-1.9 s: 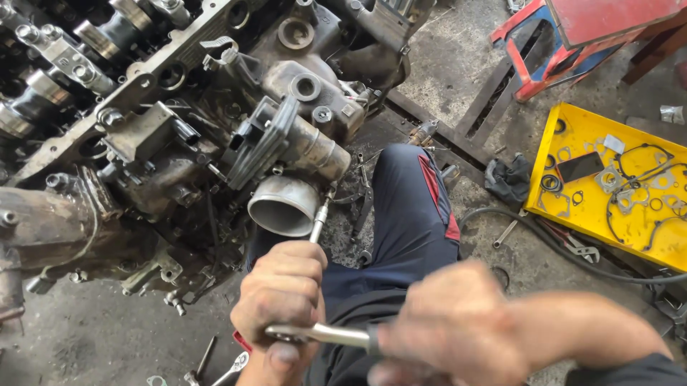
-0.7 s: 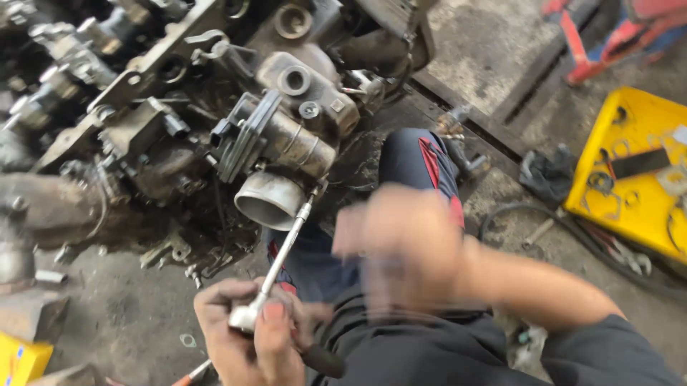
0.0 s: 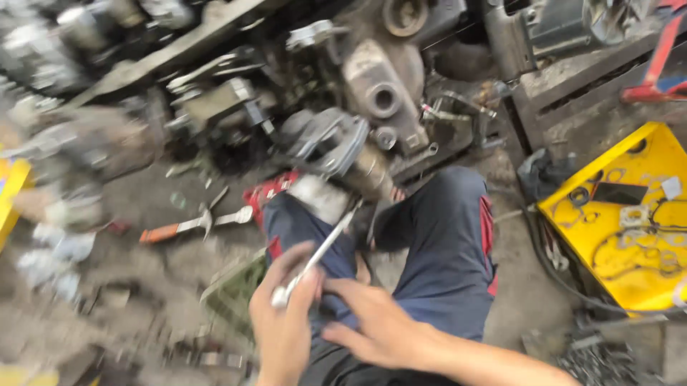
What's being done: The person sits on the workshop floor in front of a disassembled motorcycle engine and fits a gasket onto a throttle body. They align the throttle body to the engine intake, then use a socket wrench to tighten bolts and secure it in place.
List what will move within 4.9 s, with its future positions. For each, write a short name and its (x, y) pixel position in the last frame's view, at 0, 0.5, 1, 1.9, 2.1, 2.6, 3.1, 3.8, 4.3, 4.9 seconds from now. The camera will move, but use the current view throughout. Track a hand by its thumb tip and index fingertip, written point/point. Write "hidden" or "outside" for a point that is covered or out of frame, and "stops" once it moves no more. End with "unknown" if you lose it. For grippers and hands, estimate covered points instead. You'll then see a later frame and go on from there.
ratchet socket wrench with extension bar: (306, 270) (320, 262) (314, 260) (311, 247) (307, 251) (312, 240) (314, 239) (313, 242) (316, 245) (307, 244)
left hand: (311, 272)/(309, 248) (322, 257)/(331, 260) (332, 238)/(333, 250) (333, 215)/(338, 230) (332, 213)/(336, 226) (336, 209)/(345, 208) (338, 208)/(344, 210) (336, 208)/(340, 220) (338, 211)/(339, 225) (332, 214)/(336, 224)
right hand: (328, 333)/(325, 286) (291, 330)/(320, 291) (276, 274)/(311, 257) (269, 249)/(292, 245) (284, 258)/(302, 253) (267, 241)/(284, 235) (266, 239)/(286, 230) (266, 244)/(275, 240) (271, 255)/(289, 242) (280, 246)/(309, 231)

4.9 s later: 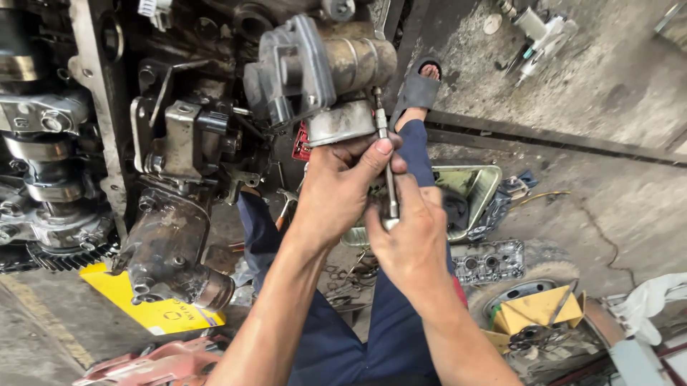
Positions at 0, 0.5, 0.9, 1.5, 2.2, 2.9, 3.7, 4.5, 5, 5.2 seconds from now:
ratchet socket wrench with extension bar: (390, 184) (390, 181) (387, 186) (393, 184) (395, 177) (394, 182) (398, 177) (394, 181) (397, 178) (400, 175)
left hand: (387, 146)/(397, 146) (384, 144)/(397, 145) (384, 141)/(401, 140) (387, 142)/(400, 144) (388, 140)/(403, 134) (390, 142)/(406, 143) (391, 142)/(408, 139) (396, 140)/(408, 136) (393, 139)/(407, 129) (402, 141)/(417, 141)
right hand: (371, 203)/(381, 174) (368, 212)/(379, 189) (374, 205)/(382, 183) (370, 206)/(368, 187) (388, 202)/(378, 195) (383, 196)/(386, 180) (388, 199)/(381, 189) (378, 184)/(375, 184) (384, 189)/(392, 179) (411, 187)/(400, 187)

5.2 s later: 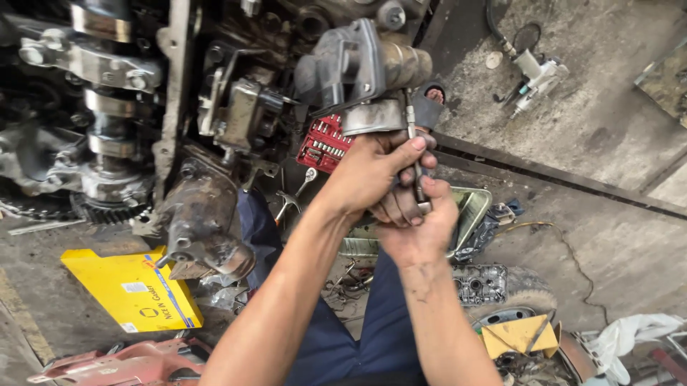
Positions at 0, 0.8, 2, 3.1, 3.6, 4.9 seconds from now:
ratchet socket wrench with extension bar: (418, 172) (409, 172) (377, 210) (336, 181) stops
left hand: (421, 142)/(433, 145) (407, 132)/(423, 141) (365, 161)/(384, 157) (313, 125)/(327, 129) (314, 130)/(320, 126) (315, 126)/(321, 131)
right hand: (428, 181)/(418, 181) (399, 182)/(400, 182) (378, 223)/(379, 217) (334, 193)/(340, 177) (325, 196)/(319, 192) (325, 202)/(320, 173)

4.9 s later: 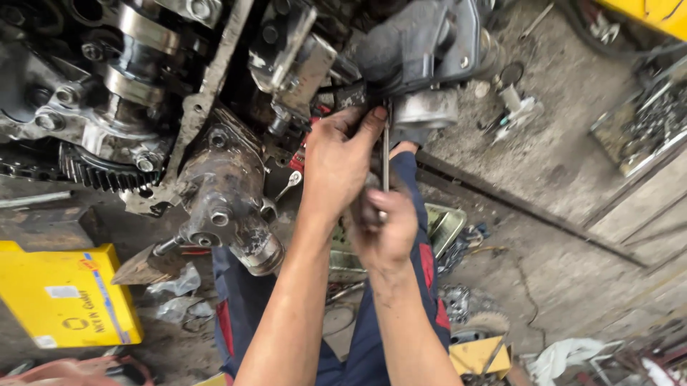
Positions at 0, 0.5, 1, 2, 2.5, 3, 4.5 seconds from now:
ratchet socket wrench with extension bar: (385, 166) (386, 169) (387, 169) (394, 168) (385, 201) (393, 178) (385, 151)
left hand: (383, 104)/(376, 114) (389, 107)/(381, 109) (387, 106)/(389, 108) (392, 107)/(386, 103) (383, 97)/(369, 98) (385, 100)/(360, 87) (375, 108)/(383, 98)
right hand: (371, 193)/(367, 160) (385, 197)/(379, 194) (378, 184)/(375, 153) (378, 190)/(368, 180) (383, 176)/(380, 182) (375, 171)/(366, 167) (391, 165)/(375, 149)

